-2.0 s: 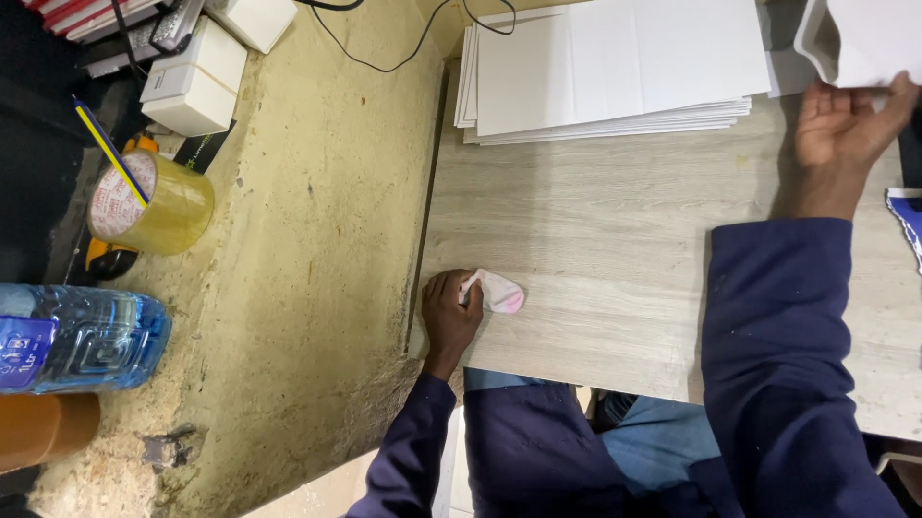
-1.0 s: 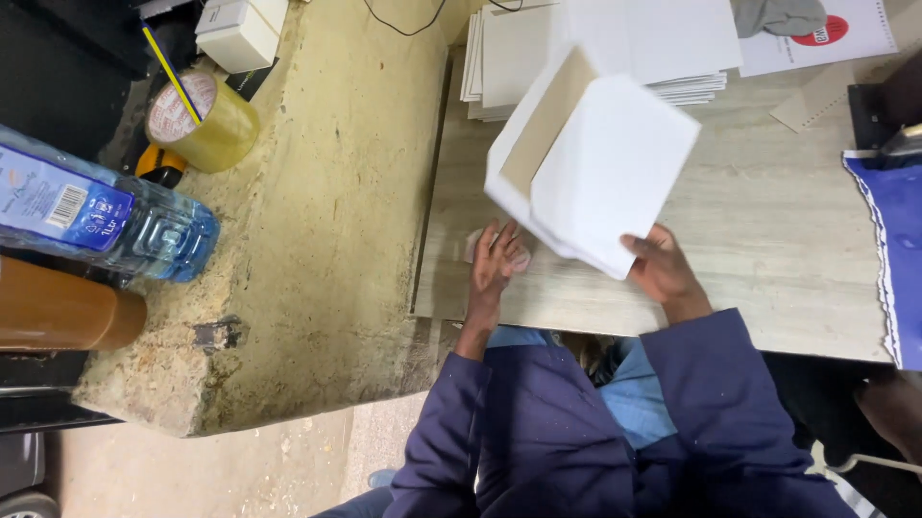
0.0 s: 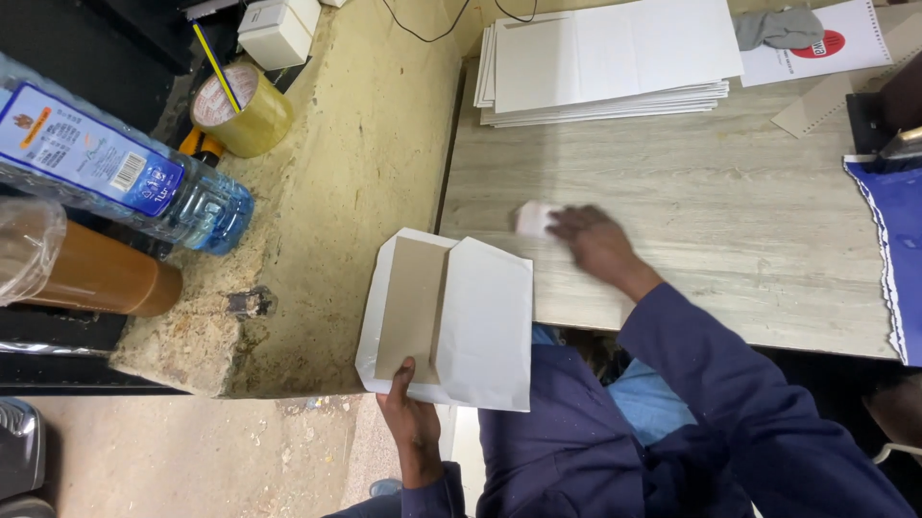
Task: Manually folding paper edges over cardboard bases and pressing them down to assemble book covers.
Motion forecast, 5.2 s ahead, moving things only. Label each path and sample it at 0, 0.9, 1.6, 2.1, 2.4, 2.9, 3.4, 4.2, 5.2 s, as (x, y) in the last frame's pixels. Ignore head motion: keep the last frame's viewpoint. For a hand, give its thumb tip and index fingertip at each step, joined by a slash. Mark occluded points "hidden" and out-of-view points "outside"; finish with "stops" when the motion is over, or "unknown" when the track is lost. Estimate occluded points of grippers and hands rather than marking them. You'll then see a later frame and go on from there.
white paper and cardboard book cover: (449, 319) (513, 300) (604, 296) (602, 270) (594, 247) (591, 244) (588, 246) (586, 255) (589, 256)
white and pink sock: (539, 219) (677, 136) stops
left hand: (414, 363)/(395, 340) (419, 346)/(409, 332) (486, 242)/(487, 235) (507, 234)/(503, 201) (488, 203)/(487, 178) (490, 213)/(485, 193) (551, 191)/(547, 183) (570, 208)/(574, 204) (567, 208)/(574, 189)
right hand: (580, 248)/(546, 228) (609, 242)/(607, 233) (716, 251)/(710, 242) (709, 227)/(705, 213) (696, 200)/(695, 185) (627, 204)/(653, 177) (581, 214)/(595, 178) (587, 217)/(593, 210) (586, 213)/(608, 203)

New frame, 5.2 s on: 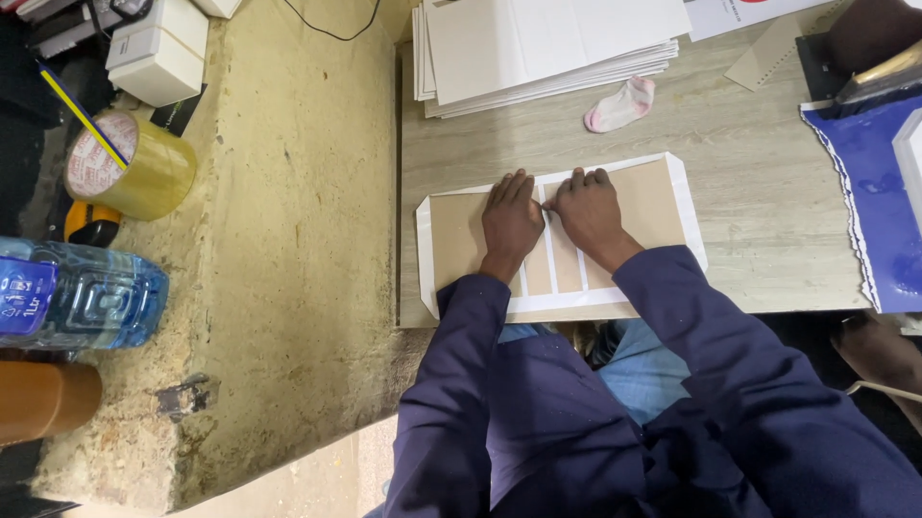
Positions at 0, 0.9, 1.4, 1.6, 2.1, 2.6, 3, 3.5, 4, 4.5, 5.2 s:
white paper and cardboard book cover: (558, 245) (555, 239) (555, 238) (554, 238) (555, 239) (555, 239) (555, 239) (555, 239) (555, 239) (569, 310) (606, 283)
white and pink sock: (619, 108) (619, 108) (619, 108) (619, 108) (614, 105) (562, 151) (686, 125) (529, 144) (534, 102) (540, 119) (540, 119)
left hand: (528, 199)/(532, 178) (490, 202)/(486, 191) (495, 207)/(503, 181) (502, 207)/(509, 193) (499, 206)/(499, 179) (489, 209)/(494, 197) (488, 213)/(477, 183) (489, 208)/(488, 205) (549, 290)/(524, 320) (491, 324)/(479, 316) (574, 361)/(553, 326)
right hand: (549, 201)/(569, 186) (563, 190)/(583, 190) (570, 194)/(603, 186) (588, 193)/(607, 163) (612, 129)/(601, 114) (539, 181)/(538, 183) (655, 158)/(658, 159) (491, 173)/(491, 169) (520, 138)/(509, 123) (540, 216)/(529, 196) (570, 224)/(566, 200)

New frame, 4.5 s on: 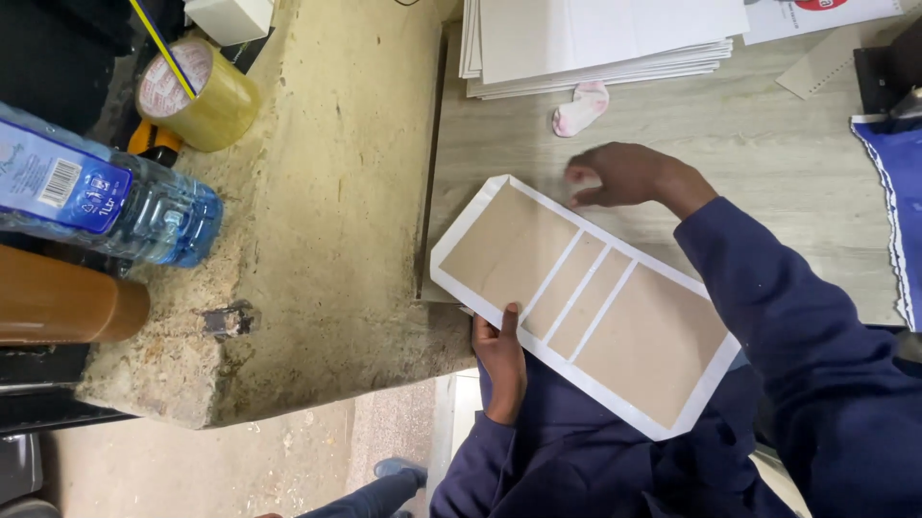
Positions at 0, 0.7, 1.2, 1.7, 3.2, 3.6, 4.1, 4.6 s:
white paper and cardboard book cover: (591, 299) (635, 274) (645, 225) (576, 215) (577, 221) (579, 218) stops
left hand: (514, 302)/(503, 294) (594, 345)/(575, 310) (509, 256)/(506, 260) (483, 172)/(478, 169) (545, 185)/(551, 167) (539, 186)/(554, 174) (510, 187)/(510, 175) (508, 183)/(509, 180)
right hand: (575, 199)/(565, 179) (617, 196)/(612, 174) (753, 100)/(733, 89) (680, 159)/(675, 136) (566, 182)/(575, 182) (570, 182)/(589, 162) (588, 182)/(590, 157) (595, 179)/(609, 171)

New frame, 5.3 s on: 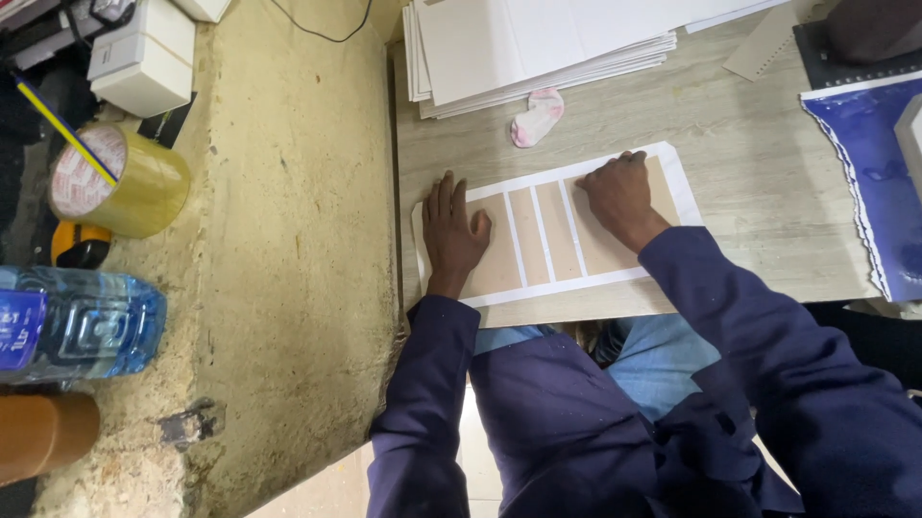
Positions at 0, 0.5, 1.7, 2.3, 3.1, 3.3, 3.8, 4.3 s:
white paper and cardboard book cover: (550, 233) (550, 235) (550, 235) (550, 235) (550, 235) (550, 235) (560, 344) (562, 298)
white and pink sock: (537, 119) (485, 174) (599, 149) (478, 190) (518, 148) (534, 121) (535, 111) (535, 111)
left hand: (481, 211)/(463, 182) (471, 207)/(470, 193) (471, 211)/(466, 191) (476, 211)/(475, 207) (498, 239)/(491, 265) (541, 330)/(533, 372) (420, 307)/(393, 303) (451, 205)/(454, 185)
right hand: (581, 180)/(611, 183) (488, 186)/(494, 185) (602, 149)/(604, 139) (475, 185)/(484, 176) (525, 148)/(522, 135) (563, 141)/(547, 108) (566, 297)/(590, 281) (585, 153)/(574, 153)

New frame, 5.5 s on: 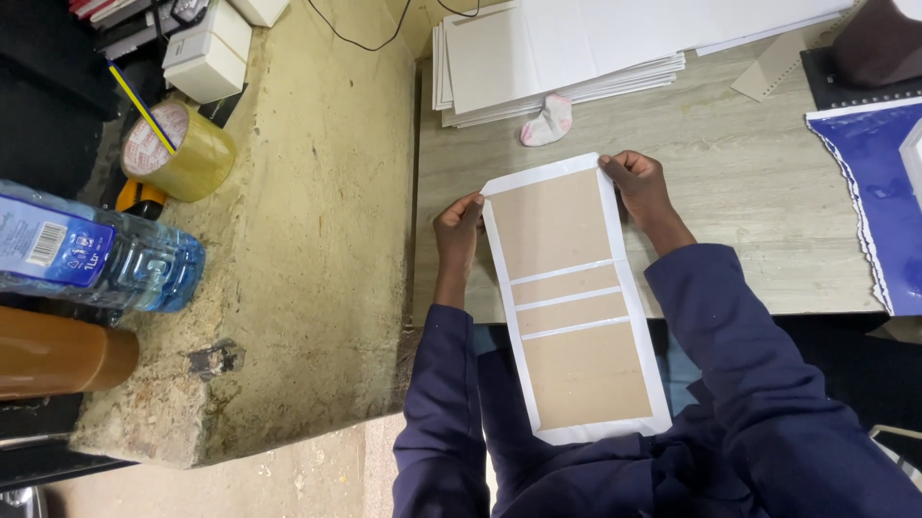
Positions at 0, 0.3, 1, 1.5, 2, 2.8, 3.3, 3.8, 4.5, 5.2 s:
left hand: (481, 200)/(483, 196) (487, 199)/(485, 193) (484, 199)/(484, 209) (490, 194)/(494, 201) (489, 196)/(496, 191) (499, 186)/(501, 183) (509, 204)/(505, 187) (519, 210)/(523, 201) (525, 208)/(529, 196) (526, 206)/(527, 184)
right hand: (600, 160)/(607, 176) (605, 159)/(612, 176) (607, 162)/(615, 177) (608, 161)/(614, 176) (601, 162)/(602, 172) (501, 209)/(517, 175) (515, 210)/(514, 205) (523, 208)/(542, 182) (543, 202)/(583, 169) (551, 209)/(579, 188)

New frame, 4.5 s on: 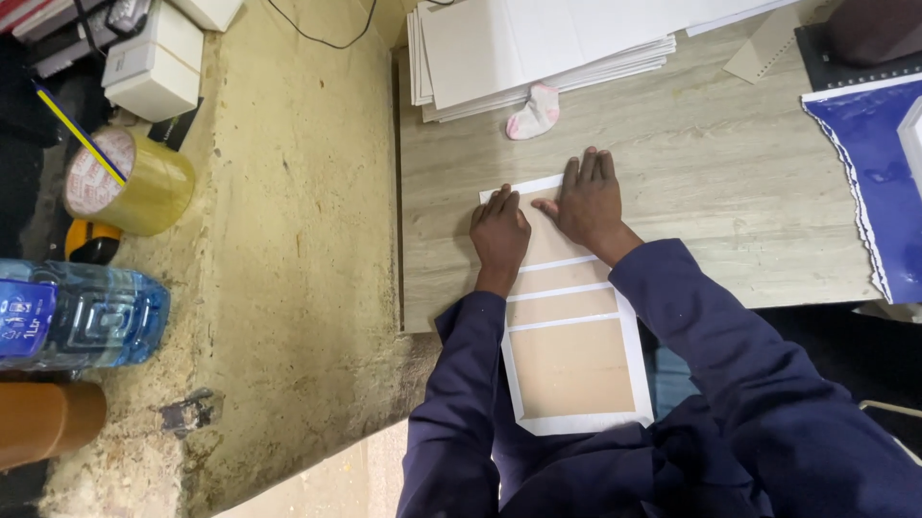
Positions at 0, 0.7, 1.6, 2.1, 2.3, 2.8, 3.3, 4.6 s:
white paper and cardboard book cover: (565, 295) (562, 295) (559, 291) (559, 291) (559, 291) (559, 291) (566, 297) (554, 222)
white and pink sock: (534, 114) (534, 114) (562, 146) (517, 144) (489, 153) (620, 129) (648, 142) (743, 167)
left hand: (513, 206)/(517, 194) (515, 205)/(514, 181) (513, 207)/(518, 193) (524, 215)/(531, 216) (522, 217)/(529, 221) (517, 232)/(528, 233) (487, 362)/(496, 343) (573, 287)/(586, 271)
right hand: (532, 201)/(572, 163) (540, 207)/(569, 183) (560, 183)/(559, 176) (510, 182)/(510, 180) (487, 191)/(486, 188) (602, 159)/(603, 157) (614, 171)/(621, 168) (754, 174)/(746, 180)

